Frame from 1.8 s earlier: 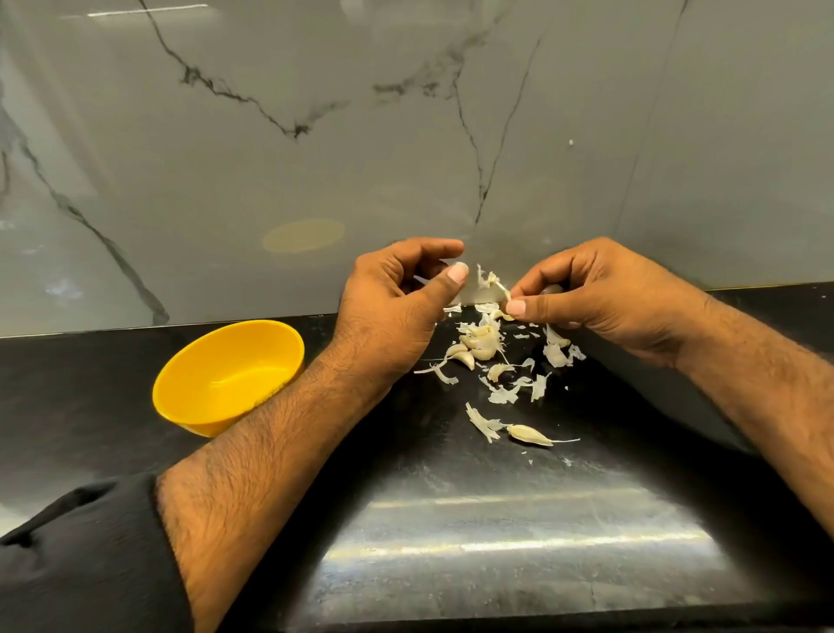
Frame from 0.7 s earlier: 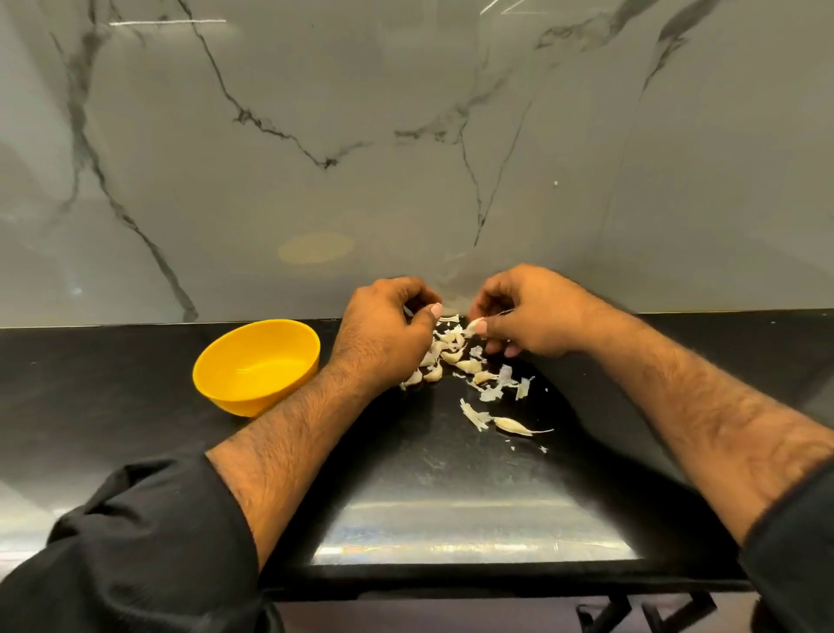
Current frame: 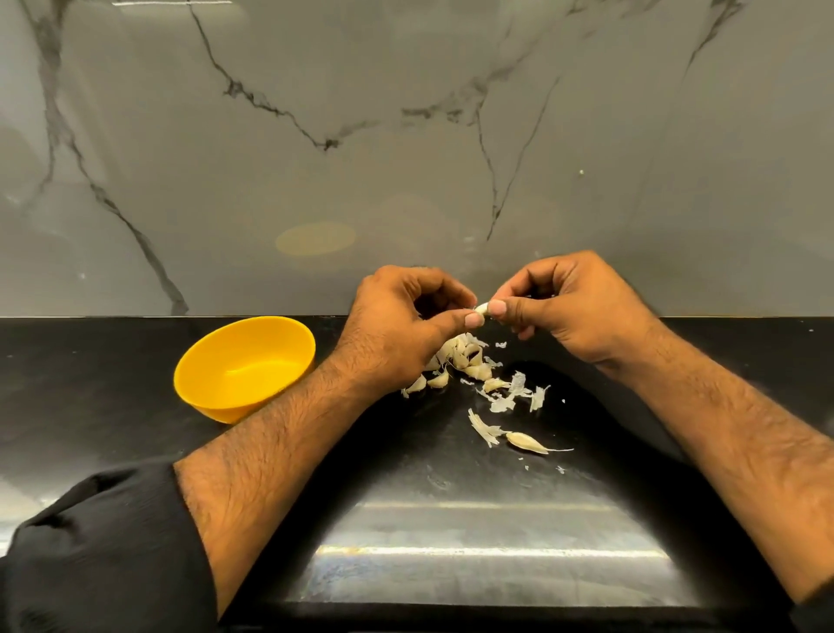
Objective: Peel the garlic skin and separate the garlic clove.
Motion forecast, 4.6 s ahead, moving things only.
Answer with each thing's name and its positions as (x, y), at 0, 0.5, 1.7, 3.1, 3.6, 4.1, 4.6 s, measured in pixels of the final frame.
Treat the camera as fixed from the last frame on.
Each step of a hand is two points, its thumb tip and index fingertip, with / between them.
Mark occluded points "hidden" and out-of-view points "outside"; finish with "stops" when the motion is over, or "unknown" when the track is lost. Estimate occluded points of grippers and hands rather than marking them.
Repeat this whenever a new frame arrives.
small garlic clove: (483, 311) (488, 304) hidden hidden (501, 298) (498, 305) (490, 304)
left hand: (477, 314)/(471, 303) (466, 300)/(470, 305) (477, 284)/(457, 304) (471, 285)/(451, 307) (481, 306)/(475, 298) (479, 308)/(481, 311) (473, 305)/(475, 316)
right hand: (492, 308)/(495, 306) (497, 277)/(499, 316) (508, 350)/(500, 345) (538, 352)/(530, 355) (518, 304)/(507, 296) (513, 305)/(503, 302) (508, 301)/(500, 304)

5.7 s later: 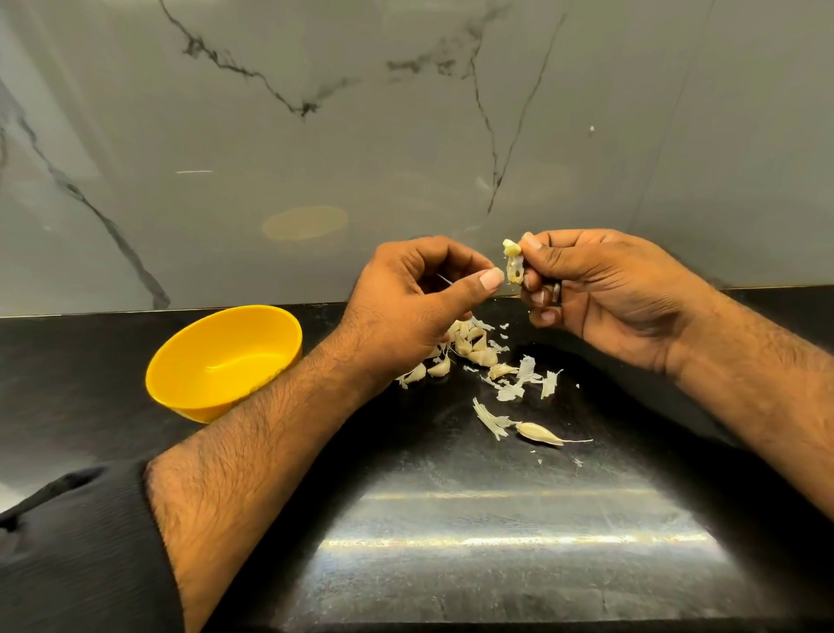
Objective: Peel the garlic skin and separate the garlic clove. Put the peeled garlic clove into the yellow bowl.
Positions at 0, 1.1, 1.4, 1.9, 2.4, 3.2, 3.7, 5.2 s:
yellow plastic bowl: (224, 362) (224, 362) (224, 362) (224, 362) (224, 362) (224, 362) (224, 362) (271, 338)
small garlic clove: (513, 258) (485, 269) (481, 270) (484, 270) (484, 265) (504, 265) (481, 278) hidden
left hand: (487, 281)/(482, 279) (477, 279)/(475, 268) (466, 271)/(470, 271) (466, 277)/(481, 284) (470, 278)/(487, 279) (465, 276)/(481, 286) (439, 258)/(439, 265) (314, 219)/(308, 235)
right hand: (523, 248)/(514, 274) (504, 288)/(490, 288) (497, 280)/(489, 280) (508, 284)/(491, 280) (520, 292)/(509, 290) (513, 277)/(497, 254) (501, 284)/(494, 269) (435, 267)/(428, 260)

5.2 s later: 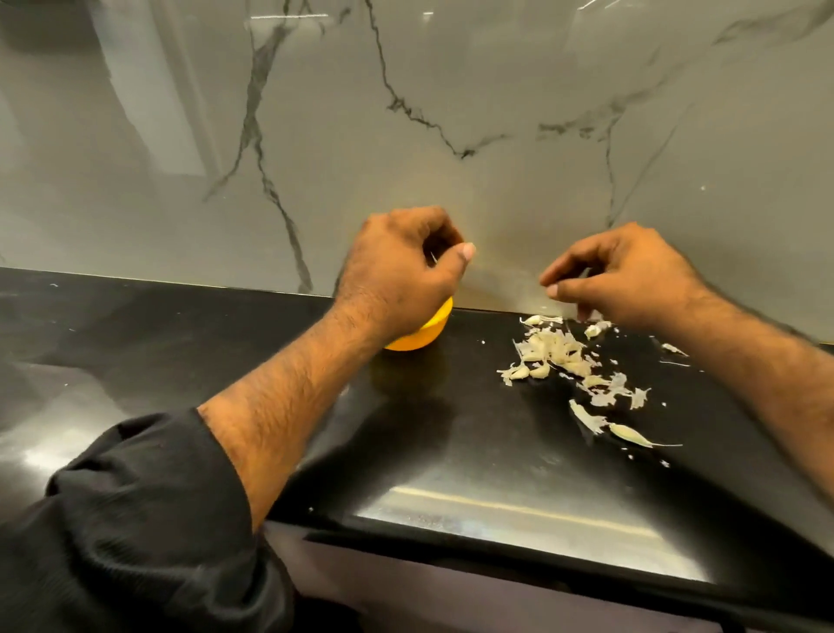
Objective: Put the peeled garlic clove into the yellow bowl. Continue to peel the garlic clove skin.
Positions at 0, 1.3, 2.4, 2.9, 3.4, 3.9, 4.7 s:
yellow plastic bowl: (417, 326) (394, 310) stops
small garlic clove: hidden (573, 305) (612, 352) (614, 342) (605, 293) (599, 297) (599, 287)
left hand: (467, 240)/(456, 250) (527, 288)/(540, 269) (576, 292)/(568, 275) (573, 291)/(567, 272) (589, 298)/(588, 293) (580, 302)/(587, 292) (582, 286)/(570, 271)
right hand: (547, 288)/(543, 281) (576, 307)/(564, 303) (613, 347)/(616, 349) (614, 341)/(614, 335) (625, 305)/(610, 294) (623, 302)/(607, 296) (617, 299)/(605, 291)

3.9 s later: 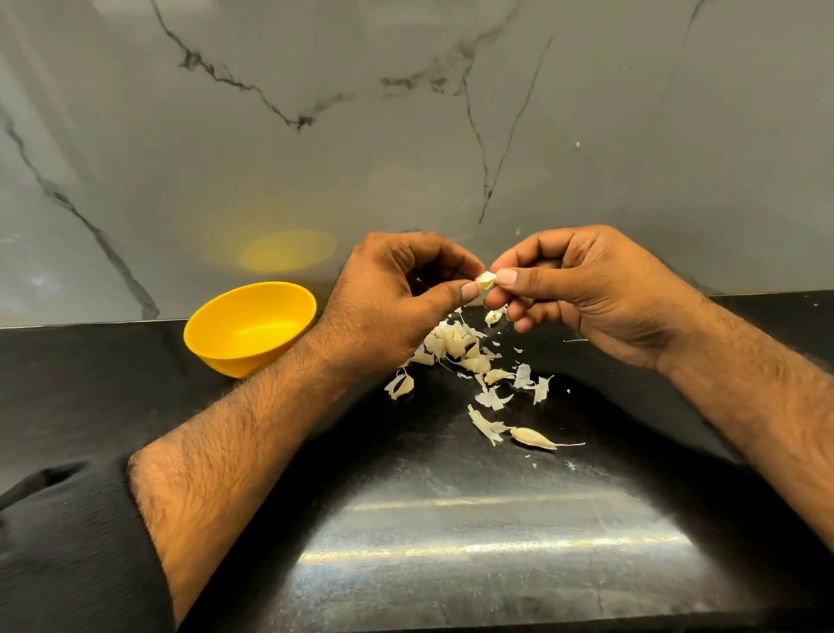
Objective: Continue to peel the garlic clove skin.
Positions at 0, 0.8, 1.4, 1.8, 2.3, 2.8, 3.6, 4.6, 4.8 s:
small garlic clove: (486, 281) (483, 269) (479, 272) (482, 280) (484, 285) (485, 277) (474, 259) (482, 272) (483, 271)
left hand: (467, 289)/(472, 276) (465, 270)/(448, 254) (469, 274)/(469, 264) (470, 284)/(468, 274) (473, 290)/(473, 281) (480, 300)/(474, 272) (463, 281)/(461, 268) (470, 282)/(470, 280) (467, 282)/(470, 281)
right hand: (510, 283)/(497, 278) (503, 280)/(492, 272) (497, 286)/(487, 285) (492, 282)/(488, 282) (491, 284)/(488, 294) (501, 279)/(493, 287) (498, 279)/(510, 258) (496, 280)/(495, 262) (501, 280)/(495, 262)

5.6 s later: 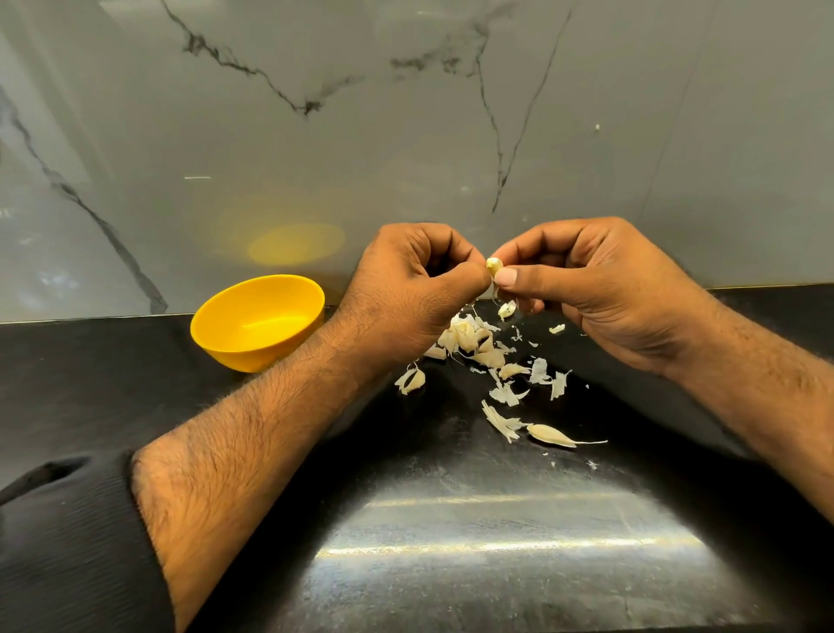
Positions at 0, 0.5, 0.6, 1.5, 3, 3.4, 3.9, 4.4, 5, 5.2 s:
small garlic clove: (494, 266) (494, 267) (495, 267) (499, 279) (508, 250) (505, 257) (518, 257) (524, 239) (503, 263) (499, 261)
left hand: (478, 271)/(475, 282) (489, 275)/(485, 288) (486, 276)/(484, 289) (487, 275)/(490, 274) (479, 260)/(492, 257) (478, 260)/(491, 261) (475, 267)/(487, 274) (493, 295)/(492, 288) (487, 275)/(481, 266) (480, 273)/(475, 259)
right hand: (510, 278)/(496, 269) (502, 276)/(499, 267) (506, 275)/(498, 272) (516, 277)/(508, 280) (534, 261)/(526, 244) (521, 270)/(505, 256) (533, 269)/(513, 268) (534, 249)/(518, 269) (511, 281)/(499, 280) (510, 275)/(501, 276)

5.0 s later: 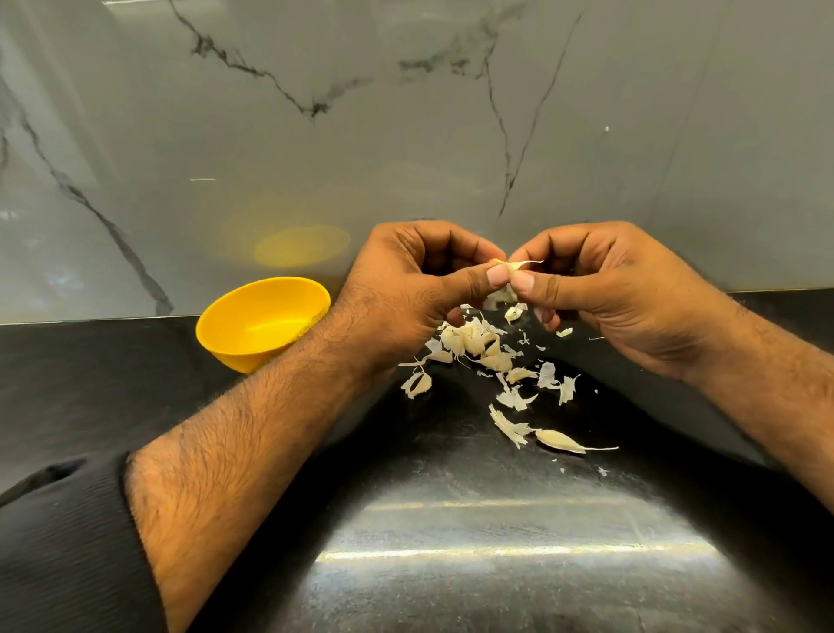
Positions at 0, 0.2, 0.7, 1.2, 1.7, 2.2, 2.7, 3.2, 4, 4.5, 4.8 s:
small garlic clove: (511, 266) (507, 264) (501, 266) (521, 273) (510, 271) (503, 272) (509, 277) (494, 257) (503, 270) (503, 288) (501, 283)
left hand: (494, 278)/(488, 269) (488, 276)/(483, 262) (489, 273)/(489, 265) (509, 271)/(509, 265) (502, 291)/(494, 269) (493, 286)/(494, 264) (496, 282)/(479, 253) (480, 265)/(458, 240) (502, 282)/(477, 235) (501, 294)/(482, 256) (496, 291)/(480, 252)
right hand: (519, 284)/(507, 283) (519, 278)/(509, 279) (524, 256)/(518, 272) (527, 274)/(522, 275) (533, 270)/(524, 278) (520, 281)/(514, 281) (523, 273)/(519, 279) (524, 321)/(518, 297) (516, 264)/(511, 279) (514, 281)/(508, 294) (515, 278)/(510, 293)

